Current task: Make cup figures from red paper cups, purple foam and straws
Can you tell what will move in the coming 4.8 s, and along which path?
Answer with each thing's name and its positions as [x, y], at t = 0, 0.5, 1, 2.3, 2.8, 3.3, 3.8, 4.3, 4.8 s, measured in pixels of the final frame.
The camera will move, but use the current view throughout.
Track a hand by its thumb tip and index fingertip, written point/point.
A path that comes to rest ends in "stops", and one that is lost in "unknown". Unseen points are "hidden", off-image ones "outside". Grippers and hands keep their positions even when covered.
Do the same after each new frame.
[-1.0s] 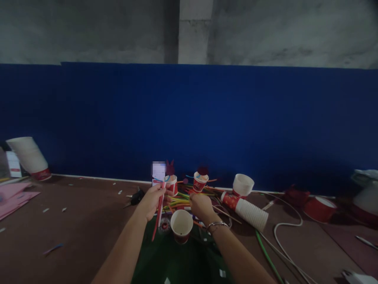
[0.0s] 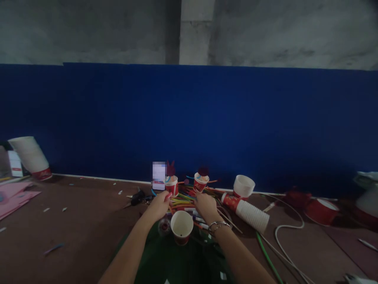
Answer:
bundle of red straws: [167, 197] [168, 194] [168, 194] [195, 209] [177, 221] [188, 228] [192, 231] [194, 234] [194, 238]
right hand: [197, 200]/[197, 200] [196, 198]/[196, 199] [199, 197]/[197, 193] [200, 201]/[201, 208] [225, 189]/[218, 192] [214, 196]/[210, 203] [197, 203]/[197, 206] [198, 201]/[199, 207] [197, 203]/[193, 199]

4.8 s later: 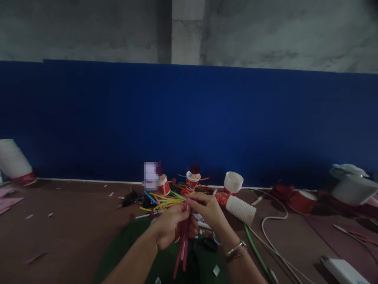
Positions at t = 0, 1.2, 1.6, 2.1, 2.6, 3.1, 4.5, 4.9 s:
bundle of red straws: [184, 234] [184, 228] [178, 227] [186, 208] [184, 208] [183, 208] [139, 180] [144, 182]
roll of clear tape: [155, 225] [155, 225] [155, 225] [155, 225] hidden hidden [155, 225] [169, 195]
left hand: [195, 211]/[192, 214] [197, 210]/[199, 213] [191, 201]/[190, 212] [192, 210]/[192, 209] unknown
right hand: [187, 200]/[184, 197] [191, 196]/[191, 197] [203, 182]/[193, 185] [205, 183]/[189, 185] [210, 207]/[212, 217] [208, 213]/[206, 214] [140, 223]/[135, 222] [169, 202]/[167, 199]

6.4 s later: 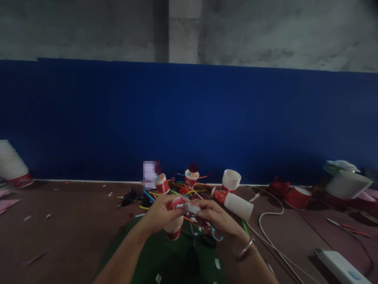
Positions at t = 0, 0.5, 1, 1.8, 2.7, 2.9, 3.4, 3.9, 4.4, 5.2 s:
left hand: [190, 212]/[193, 201] [192, 213]/[194, 208] [193, 216]/[193, 211] [191, 216]/[193, 211] [191, 216]/[193, 211] [192, 216]/[192, 213] [192, 215]/[193, 209] [191, 216]/[192, 210] [191, 210]/[191, 206] [180, 204]/[181, 206]
right hand: [196, 213]/[192, 215] [195, 216]/[193, 219] [193, 215]/[194, 222] [195, 217]/[196, 223] [195, 217]/[195, 227] [194, 216]/[195, 225] [195, 215]/[194, 222] [195, 214]/[194, 223] [194, 209]/[193, 216] [191, 210]/[188, 205]

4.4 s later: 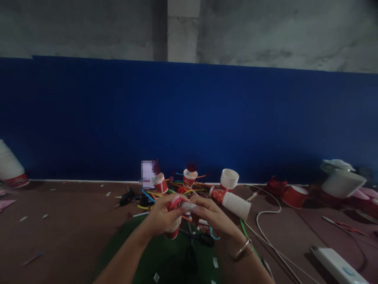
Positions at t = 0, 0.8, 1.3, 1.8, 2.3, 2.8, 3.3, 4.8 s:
bundle of red straws: [175, 204] [176, 201] [164, 195] [169, 196] [171, 197] [167, 219] [178, 230] [184, 205]
roll of clear tape: [188, 207] [189, 202] [191, 207] [188, 207] [191, 204] [205, 206] [200, 220] hidden
left hand: [189, 209]/[189, 206] [178, 203]/[180, 205] [180, 197]/[179, 196] [183, 198]/[181, 202] [184, 196]/[181, 201] [184, 194]/[184, 202] [198, 217]/[195, 230] [190, 209]/[190, 213]
right hand: [192, 208]/[191, 215] [189, 210]/[186, 204] [195, 202]/[191, 209] [193, 195]/[191, 198] [188, 206]/[185, 193] [199, 196]/[195, 197] [191, 198]/[188, 198] [189, 203]/[188, 211]

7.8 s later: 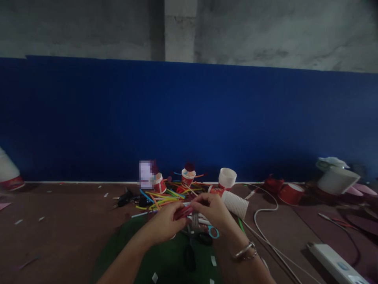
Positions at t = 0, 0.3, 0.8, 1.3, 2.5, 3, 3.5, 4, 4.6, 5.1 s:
bundle of red straws: [182, 212] [188, 205] [179, 199] [180, 198] [181, 200] [180, 197] [179, 195] [187, 209] [188, 219] [187, 221]
roll of clear tape: [194, 221] [197, 216] [189, 203] [189, 203] [192, 204] [190, 203] [191, 206] [189, 206] [188, 203] [190, 198]
left hand: [188, 219]/[189, 217] [181, 214]/[189, 199] [173, 208]/[180, 193] [177, 204]/[178, 206] [184, 197]/[181, 211] [182, 195]/[179, 208] [182, 195]/[180, 206] [189, 206]/[185, 221] [196, 223]/[186, 236] [190, 220]/[185, 229]
right hand: [191, 204]/[191, 207] [192, 199]/[192, 202] [189, 200]/[187, 194] [187, 205]/[185, 191] [190, 203]/[187, 191] [191, 206]/[187, 189] [190, 210]/[186, 195] [189, 217]/[182, 201] [187, 205]/[183, 194] [190, 201]/[189, 186]

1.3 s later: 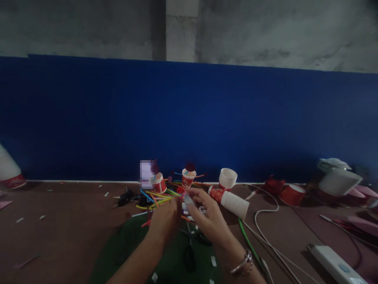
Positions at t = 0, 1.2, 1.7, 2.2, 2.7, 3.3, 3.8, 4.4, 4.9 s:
bundle of red straws: [180, 198] [181, 200] [180, 197] [179, 195] [188, 210] [188, 220] [187, 221] [178, 197] [182, 202]
left hand: [178, 204]/[178, 206] [184, 198]/[181, 211] [183, 195]/[179, 208] [182, 195]/[180, 206] [189, 207]/[185, 222] [196, 223]/[186, 236] [190, 221]/[185, 230] [182, 196]/[177, 206] [183, 201]/[181, 210]
right hand: [188, 205]/[186, 191] [191, 203]/[187, 191] [192, 207]/[187, 190] [190, 210]/[187, 196] [189, 217]/[182, 201] [187, 205]/[184, 194] [191, 201]/[189, 186] [185, 213]/[184, 195] [190, 219]/[183, 199]

